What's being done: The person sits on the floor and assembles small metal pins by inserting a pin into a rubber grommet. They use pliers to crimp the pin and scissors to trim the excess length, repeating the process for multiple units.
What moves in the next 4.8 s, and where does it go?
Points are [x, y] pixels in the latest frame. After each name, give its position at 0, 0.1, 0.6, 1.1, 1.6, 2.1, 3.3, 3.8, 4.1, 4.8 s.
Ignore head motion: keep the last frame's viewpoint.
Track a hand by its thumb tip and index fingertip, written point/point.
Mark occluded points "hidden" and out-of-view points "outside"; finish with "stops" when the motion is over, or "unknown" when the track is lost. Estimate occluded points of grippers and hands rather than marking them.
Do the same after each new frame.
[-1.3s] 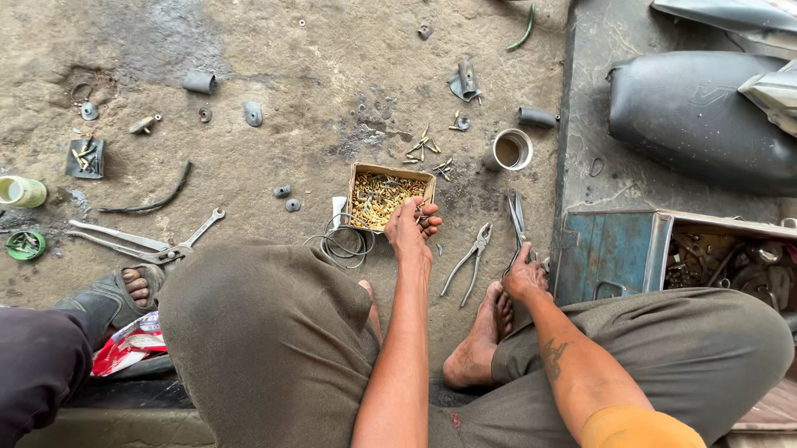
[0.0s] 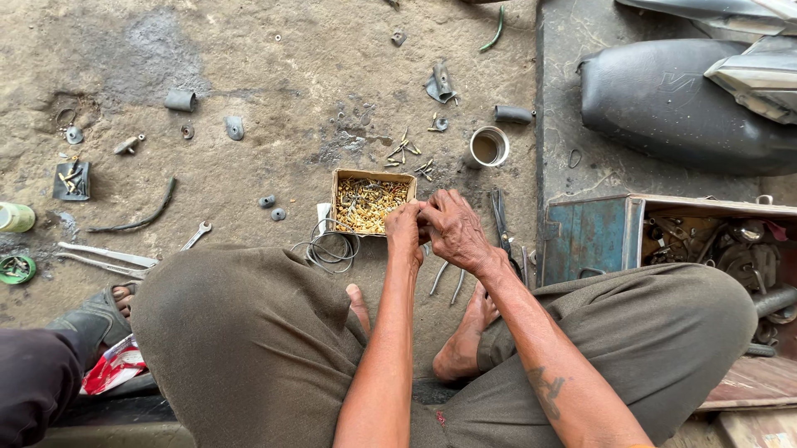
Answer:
small brass pin: hidden hidden hidden [495, 157] [493, 149] [491, 141] [599, 124] [581, 107] hidden hidden
left hand: [417, 191]/[427, 198] [418, 197]/[427, 203] [427, 198]/[432, 205] [445, 194]/[448, 198] [450, 198]/[449, 196] [443, 170]/[449, 173] [560, 156]/[566, 149] [554, 71]/[558, 70] [554, 71]/[555, 70] [556, 42]/[558, 39]
right hand: [431, 225]/[420, 211] [430, 230]/[422, 219] [435, 232]/[437, 230] [493, 155]/[493, 142] [480, 157]/[476, 155] [501, 138]/[499, 140] [617, 126]/[606, 124] [601, 101]/[595, 95] [569, 84]/[575, 41] [603, 15]/[589, 25]

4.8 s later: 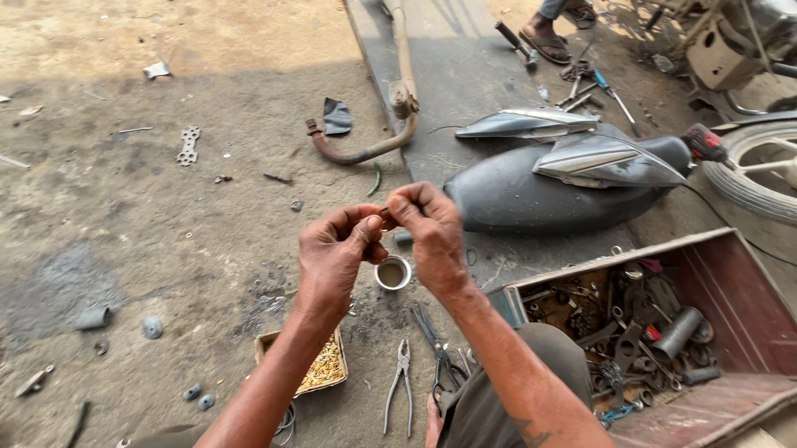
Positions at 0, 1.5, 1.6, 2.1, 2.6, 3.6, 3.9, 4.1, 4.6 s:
small brass pin: hidden [353, 229] [352, 230] [362, 237] [368, 234] [374, 222] [375, 220] [375, 221] [368, 221]
left hand: [373, 219]/[378, 213] [343, 235]/[349, 225] [344, 237]/[348, 226] [355, 244]/[357, 233] [357, 239]/[360, 229] [358, 229]/[366, 221] stops
right hand: [395, 197]/[390, 203] [393, 228]/[384, 219] [391, 229]/[385, 216] [396, 227]/[395, 222] [399, 233]/[395, 218] [395, 220]/[387, 216] [397, 218]/[390, 214] [395, 218]/[389, 215] [385, 222]/[381, 218]

